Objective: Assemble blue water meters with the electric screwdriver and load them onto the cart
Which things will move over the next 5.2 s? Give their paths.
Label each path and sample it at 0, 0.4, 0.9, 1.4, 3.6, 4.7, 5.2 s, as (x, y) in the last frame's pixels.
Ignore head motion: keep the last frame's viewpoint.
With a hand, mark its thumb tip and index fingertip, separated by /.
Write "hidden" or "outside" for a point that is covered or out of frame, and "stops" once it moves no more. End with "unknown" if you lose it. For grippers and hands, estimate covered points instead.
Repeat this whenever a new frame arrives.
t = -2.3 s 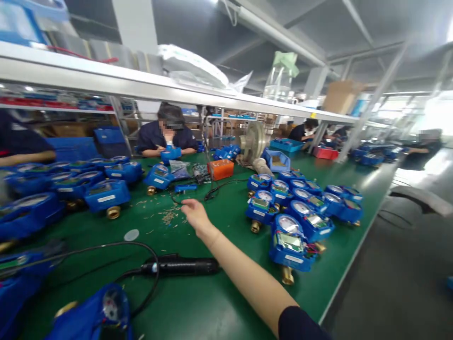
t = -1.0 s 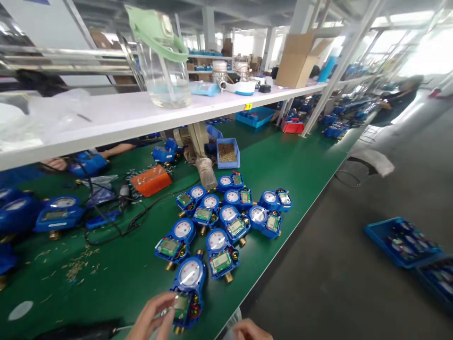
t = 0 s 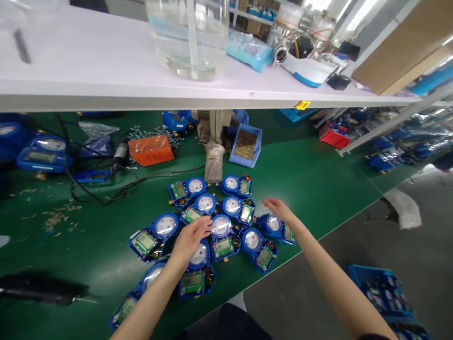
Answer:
blue water meter with exposed display: (239, 209) (239, 209) (240, 209) (240, 209) outside stops
blue water meter with exposed display: (224, 237) (224, 237) (224, 237) (224, 237) (224, 237) (224, 237) (196, 261)
left hand: (209, 221)/(210, 218) (245, 218)/(238, 218) (240, 207)/(240, 212) (245, 215)/(233, 216) (107, 291)/(113, 276) (206, 239)/(204, 235) (170, 252)/(177, 237)
right hand: (264, 201)/(262, 203) (251, 199)/(250, 203) (252, 202)/(245, 204) (255, 205)/(247, 206) (235, 225)/(237, 220) (224, 220)/(223, 214) (200, 247)/(198, 224)

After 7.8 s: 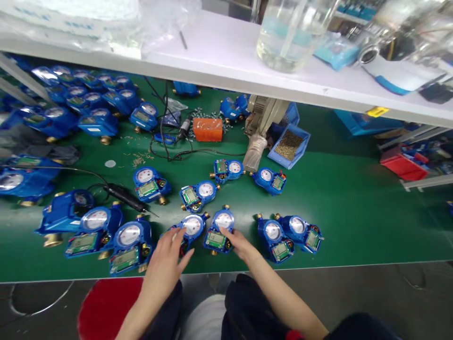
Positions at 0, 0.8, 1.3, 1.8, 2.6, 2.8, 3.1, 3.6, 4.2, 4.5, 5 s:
blue water meter with exposed display: (188, 232) (212, 214) (216, 211) stops
blue water meter with exposed display: (220, 231) (243, 198) stops
blue water meter with exposed display: (276, 239) (276, 239) (276, 239) (279, 240) (271, 206) stops
blue water meter with exposed display: (304, 232) (304, 232) (304, 232) (304, 233) (312, 244) (309, 253) (297, 259) (263, 274) outside outside (48, 260)
left hand: (183, 248)/(179, 231) (221, 221)/(215, 205) (247, 226)/(239, 214) (277, 238)/(272, 237) (269, 205)/(266, 207) (270, 219)/(268, 222) (290, 259)/(284, 239) (268, 281)/(259, 262) outside outside/(2, 300) (41, 259)/(51, 258)
right hand: (223, 228)/(223, 229) (245, 193)/(242, 197) (287, 208)/(286, 200) (306, 252)/(316, 230) (310, 257)/(326, 248) (308, 267)/(323, 256) (297, 274)/(305, 250) (269, 280)/(276, 250) (68, 289)/(79, 257) (32, 243)/(46, 233) (41, 218)/(44, 221)

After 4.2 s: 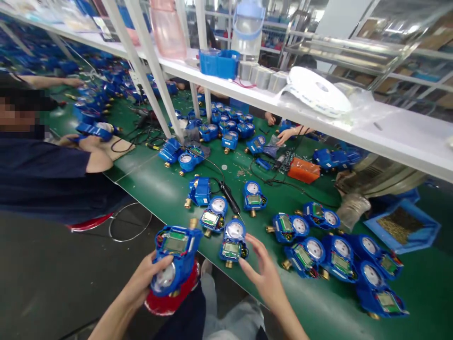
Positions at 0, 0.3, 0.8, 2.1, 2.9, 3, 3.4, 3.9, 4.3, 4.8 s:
blue water meter with exposed display: (172, 259) (163, 233) (187, 220) (188, 210) stops
left hand: (176, 256)/(178, 249) (165, 231)/(166, 231) (184, 217)/(184, 218) (194, 210)/(196, 199) stops
right hand: (243, 258)/(246, 238) (222, 212)/(222, 207) (201, 192)/(199, 194) (196, 239)/(202, 218) stops

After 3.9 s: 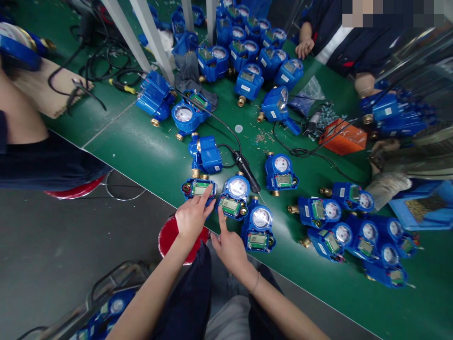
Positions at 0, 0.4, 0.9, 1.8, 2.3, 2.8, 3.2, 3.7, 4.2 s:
blue water meter with exposed display: (234, 196) (234, 196) (234, 196) (234, 196) (234, 196) (222, 197) (227, 197) (181, 330) outside
blue water meter with exposed display: (200, 195) (200, 195) (200, 195) (200, 195) (198, 201) (179, 217) (177, 235) outside hidden
left hand: (213, 201)/(210, 185) (213, 201)/(209, 186) (212, 201)/(209, 185) (213, 200)/(209, 185) (193, 200)/(184, 192) (183, 214)/(188, 209) (180, 225)/(187, 224) outside unknown
right hand: (214, 235)/(222, 209) (214, 234)/(222, 209) (215, 234)/(223, 210) (214, 233)/(225, 209) (255, 198)/(258, 191) (226, 188)/(227, 192) (223, 192)/(225, 187) unknown

